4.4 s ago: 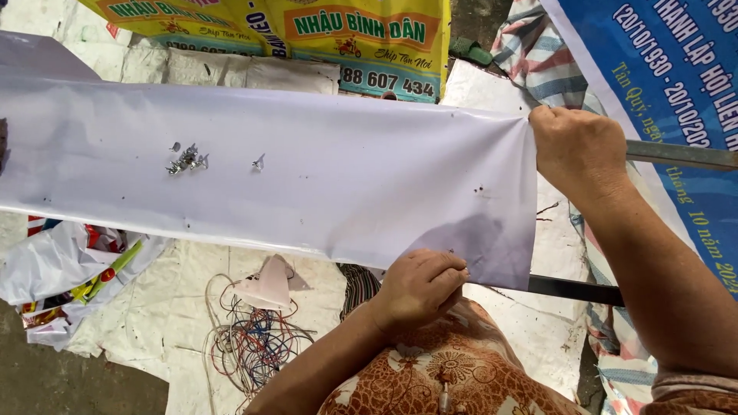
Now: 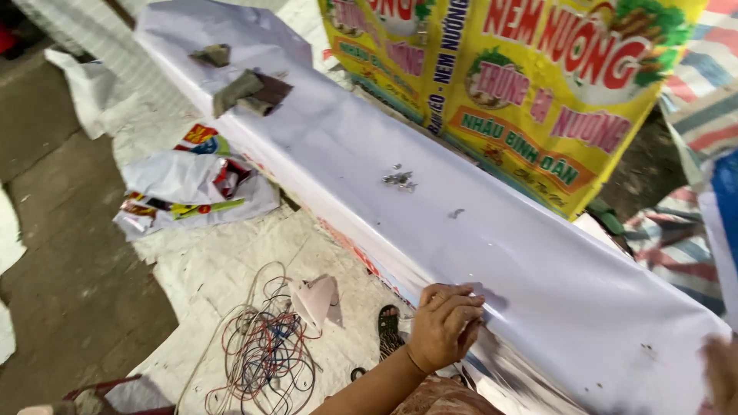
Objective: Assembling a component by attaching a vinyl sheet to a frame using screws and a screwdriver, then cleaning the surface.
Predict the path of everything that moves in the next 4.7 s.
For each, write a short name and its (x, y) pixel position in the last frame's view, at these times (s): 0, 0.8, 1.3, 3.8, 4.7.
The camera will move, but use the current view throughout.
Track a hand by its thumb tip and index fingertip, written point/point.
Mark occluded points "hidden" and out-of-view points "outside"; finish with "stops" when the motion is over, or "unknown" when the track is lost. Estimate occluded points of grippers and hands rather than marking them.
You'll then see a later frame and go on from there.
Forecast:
white vinyl sheet: (404, 202) (392, 187) (373, 154) (355, 150) (355, 150)
left hand: (485, 318)/(480, 311) (479, 302)/(479, 298) (469, 289)/(476, 279) (440, 272)/(444, 275) (417, 205)/(415, 185)

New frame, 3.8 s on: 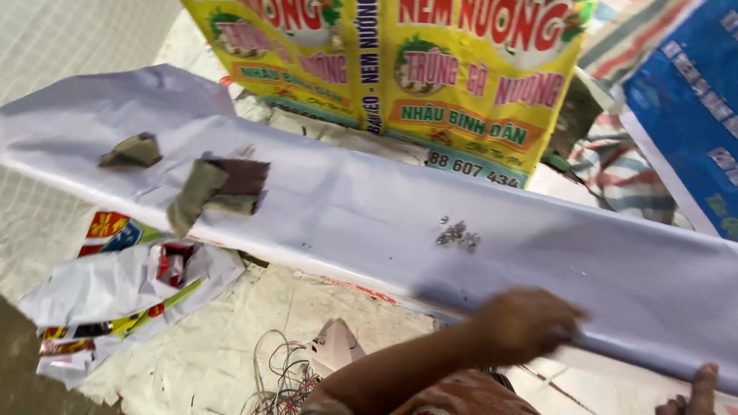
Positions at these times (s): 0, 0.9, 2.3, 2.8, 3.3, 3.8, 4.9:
blue and orange screwdriver: hidden hidden hidden hidden (420, 255) (377, 291) (413, 305)
white vinyl sheet: (386, 231) (386, 231) (386, 231) (386, 231) (386, 231) (384, 230) (407, 241)
left hand: (568, 337)/(567, 335) (475, 251)/(461, 228) (476, 314)/(472, 261) (493, 310)/(479, 243) (440, 268)/(460, 276) (398, 294)/(411, 285) (432, 303)/(433, 285)

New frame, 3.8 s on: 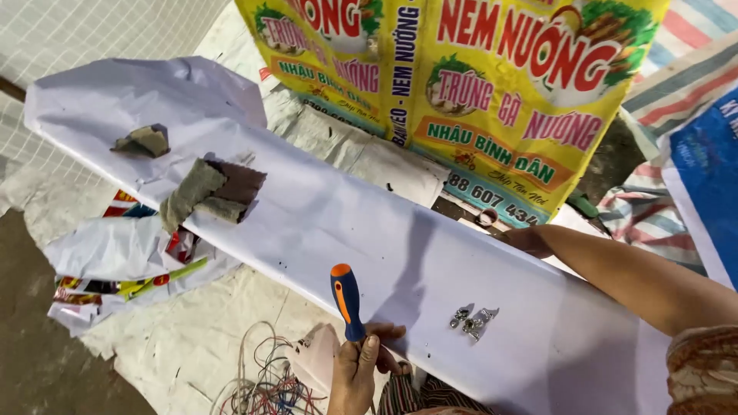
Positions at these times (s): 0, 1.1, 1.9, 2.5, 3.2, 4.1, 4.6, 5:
blue and orange screwdriver: (354, 329) (386, 353) (377, 369) (379, 392) outside (393, 352) (467, 319) (390, 325)
white vinyl sheet: (381, 259) (401, 277) (407, 275) (397, 271) (402, 266) (398, 256) (405, 256) (410, 257)
left hand: (373, 337)/(390, 330) (406, 355)/(410, 337) (401, 368)/(412, 363) (411, 374)/(421, 366) (423, 376)/(420, 371) (395, 344)/(395, 330) (449, 326)/(443, 328) (387, 331)/(381, 330)
right hand: (495, 220)/(495, 225) (497, 218)/(513, 226) (496, 228)/(512, 237) (485, 224)/(503, 235) (482, 220)/(501, 231) (479, 223)/(494, 230) (474, 221)/(487, 224) (483, 221)/(493, 226)

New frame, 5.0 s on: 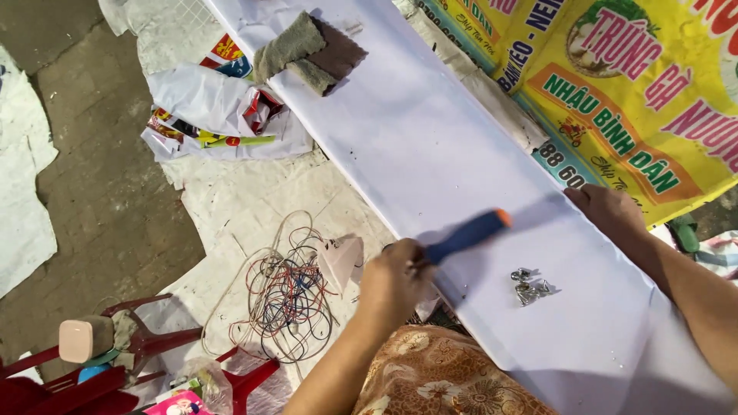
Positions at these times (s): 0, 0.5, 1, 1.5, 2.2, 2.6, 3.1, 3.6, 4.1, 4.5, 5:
blue and orange screwdriver: (436, 252) (415, 256) (442, 284) (460, 318) (463, 318) (469, 326) (482, 330) (486, 341) (482, 331) (445, 300) (413, 295)
left hand: (430, 257)/(424, 254) (415, 278)/(410, 273) (443, 297)/(443, 294) (457, 324)/(456, 309) (459, 317)/(452, 305) (462, 321)/(455, 307) (471, 325)/(465, 312) (477, 338)/(473, 329) (471, 334)/(466, 316) (444, 319)/(437, 319) (436, 316)/(435, 308)
right hand: (569, 193)/(577, 203) (571, 193)/(585, 203) (570, 195)/(581, 206) (569, 192)/(579, 201) (570, 191)/(579, 198) (572, 192)/(581, 197) (590, 196)/(604, 202) (586, 203)/(601, 211) (582, 193)/(595, 199) (575, 196)/(582, 200) (566, 196)/(577, 205)

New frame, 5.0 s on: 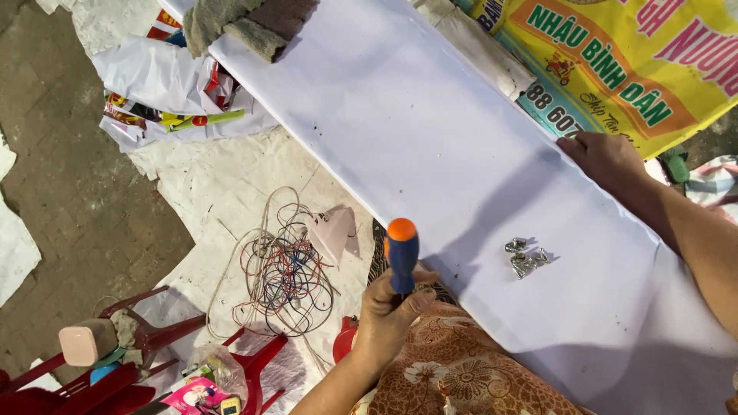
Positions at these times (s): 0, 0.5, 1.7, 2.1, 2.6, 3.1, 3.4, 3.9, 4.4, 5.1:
blue and orange screwdriver: (402, 278) (414, 271) (430, 269) (427, 264) (438, 268) (439, 265) (442, 264) (430, 264) stops
white vinyl sheet: (450, 171) (448, 171) (460, 164) (457, 161) (458, 161) (461, 159) (461, 160) (463, 164) (460, 167) (455, 168)
left hand: (430, 298)/(427, 289) (434, 298)/(436, 282) (450, 291)/(448, 284) (449, 288)/(449, 285) (455, 289)/(452, 287) (455, 283)/(453, 280) (457, 282)/(454, 279) (448, 287)/(447, 281) stops

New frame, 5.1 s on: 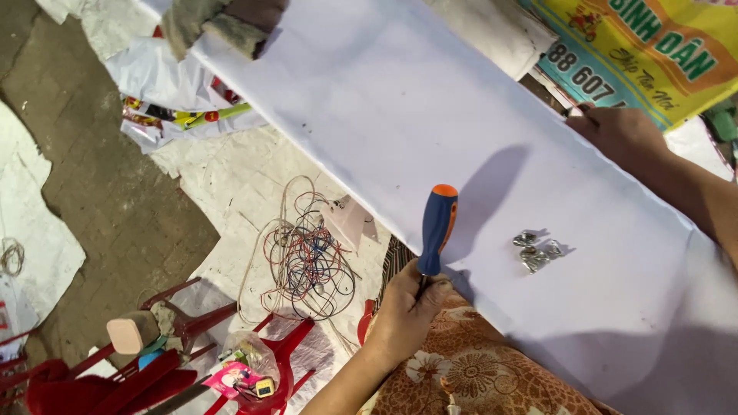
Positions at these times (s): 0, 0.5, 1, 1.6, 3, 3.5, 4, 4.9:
blue and orange screwdriver: (429, 263) (413, 255) (374, 244) (382, 238) (319, 231) (174, 192) (219, 133) outside
white vinyl sheet: (452, 161) (464, 148) (472, 140) (464, 145) (486, 144) (502, 158) stops
left hand: (449, 284)/(449, 283) (432, 280)/(431, 280) (399, 265)/(396, 260) (400, 257)/(400, 258) (330, 253)/(328, 246) (192, 206)/(193, 202) (219, 166)/(219, 156) outside
right hand: (573, 122)/(593, 133) (582, 111)/(605, 129) (585, 113)/(603, 125) (576, 114)/(606, 137) (559, 130)/(569, 133) (551, 89)/(557, 58) (281, 158)/(277, 156) (451, 183)/(474, 120)

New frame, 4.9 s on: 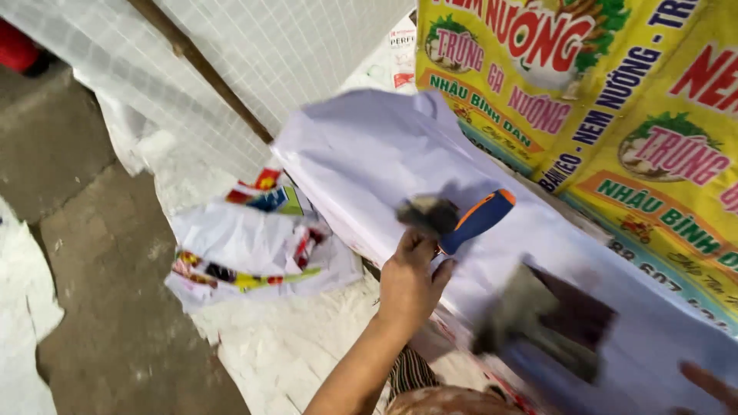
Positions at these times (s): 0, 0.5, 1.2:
blue and orange screwdriver: (451, 242) (451, 245) (231, 154)
large grey-green and brown rag: (544, 322) (492, 301) (535, 340)
small olive and brown rag: (427, 214) (459, 231) (259, 167)
left hand: (449, 271)/(442, 254) (429, 238)/(429, 233) (247, 160)/(246, 161)
right hand: (646, 412)/(663, 357) (475, 345)/(486, 293) (496, 379)/(539, 335)

